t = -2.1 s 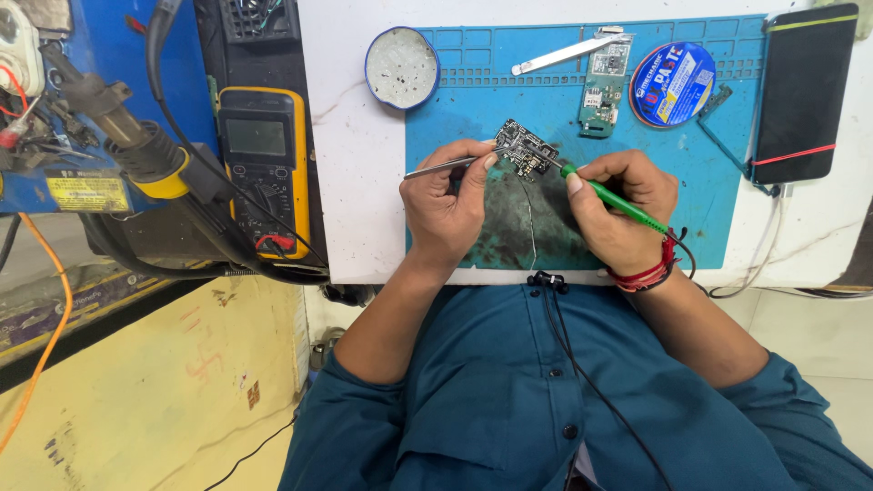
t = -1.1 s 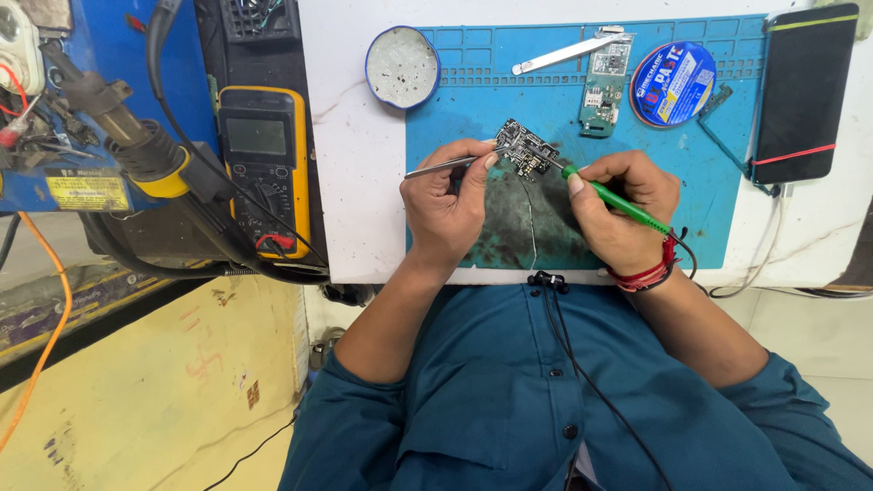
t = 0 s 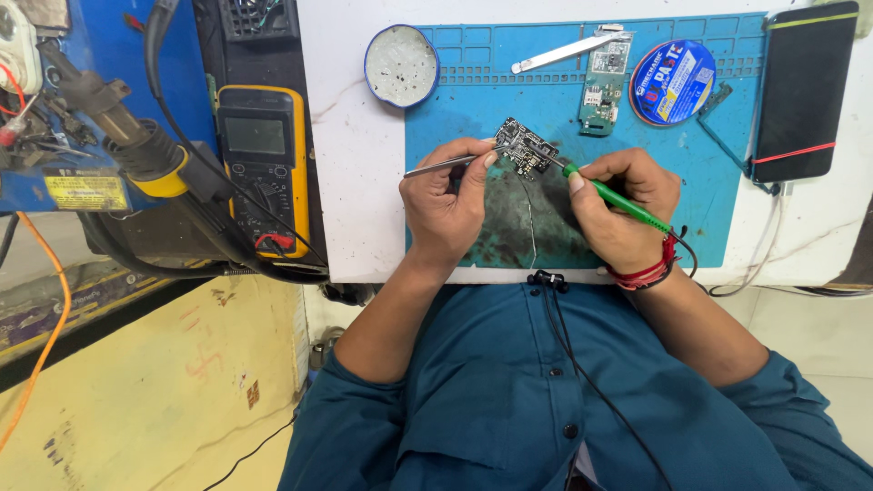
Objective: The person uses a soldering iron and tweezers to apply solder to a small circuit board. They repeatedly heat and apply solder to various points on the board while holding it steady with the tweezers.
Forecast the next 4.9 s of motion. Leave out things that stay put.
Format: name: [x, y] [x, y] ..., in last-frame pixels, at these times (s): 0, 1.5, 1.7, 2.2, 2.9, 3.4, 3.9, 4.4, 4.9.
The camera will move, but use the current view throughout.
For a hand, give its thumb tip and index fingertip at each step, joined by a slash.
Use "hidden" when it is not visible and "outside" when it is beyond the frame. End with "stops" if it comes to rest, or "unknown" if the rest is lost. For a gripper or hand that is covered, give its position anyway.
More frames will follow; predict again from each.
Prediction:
green soldering iron: [607, 195] [588, 162] [601, 187] [604, 192] [600, 194] [600, 195] [599, 195] [569, 179] [563, 174]
right hand: [578, 176]/[588, 176] [568, 184]/[590, 139] [573, 168]/[588, 151] [572, 173]/[578, 171] [569, 174]/[574, 173] [568, 175]/[573, 176] [568, 176]/[572, 177] [548, 174]/[546, 158] [539, 176]/[538, 147]

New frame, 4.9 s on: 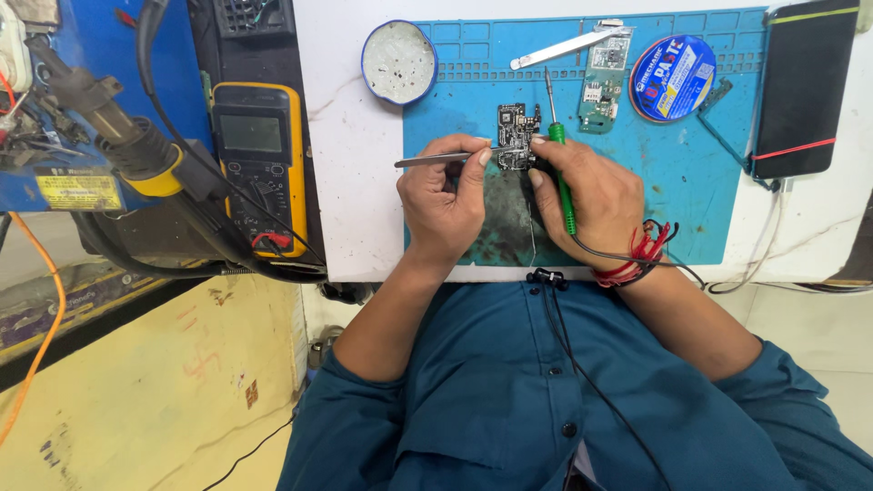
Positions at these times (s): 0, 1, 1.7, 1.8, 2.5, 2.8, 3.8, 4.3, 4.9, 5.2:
green soldering iron: [562, 170] [617, 182] [607, 184] [608, 185] [607, 185] [607, 185] [676, 199] [660, 212] [558, 169] [555, 172]
right hand: [538, 173]/[538, 143] [585, 163]/[590, 164] [575, 166]/[580, 167] [575, 165]/[581, 168] [574, 166]/[578, 169] [576, 166]/[581, 170] [649, 176]/[640, 183] [626, 185]/[629, 177] [529, 186]/[537, 144] [535, 181]/[529, 148]

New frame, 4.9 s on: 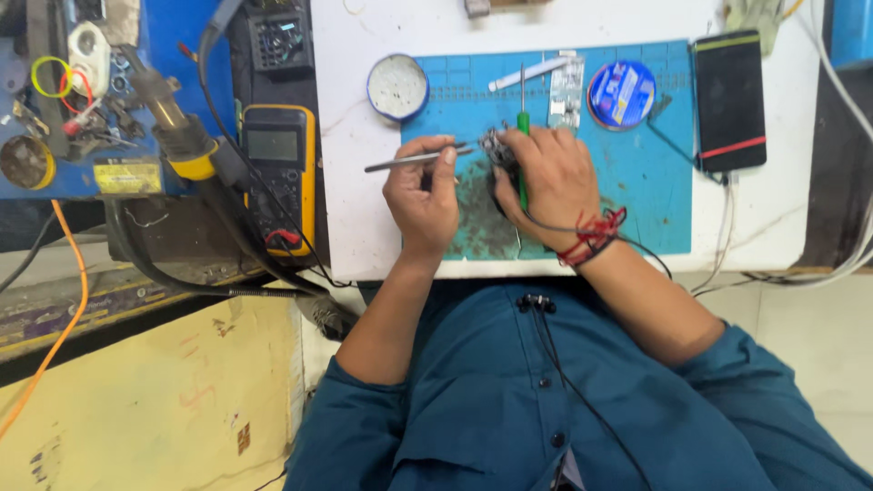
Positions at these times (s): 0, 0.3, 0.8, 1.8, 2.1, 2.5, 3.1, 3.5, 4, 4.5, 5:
green soldering iron: [524, 157] [521, 159] [588, 145] [577, 162] stops
dark metal tweezers: [417, 158] [419, 159] [420, 191] [435, 153] stops
left hand: [451, 150]/[445, 138] [453, 154]/[445, 141] [455, 173]/[449, 156] [470, 143]/[468, 135] stops
right hand: [501, 175]/[503, 134] [506, 170]/[497, 138] [557, 135]/[567, 119] [544, 148]/[551, 152] stops

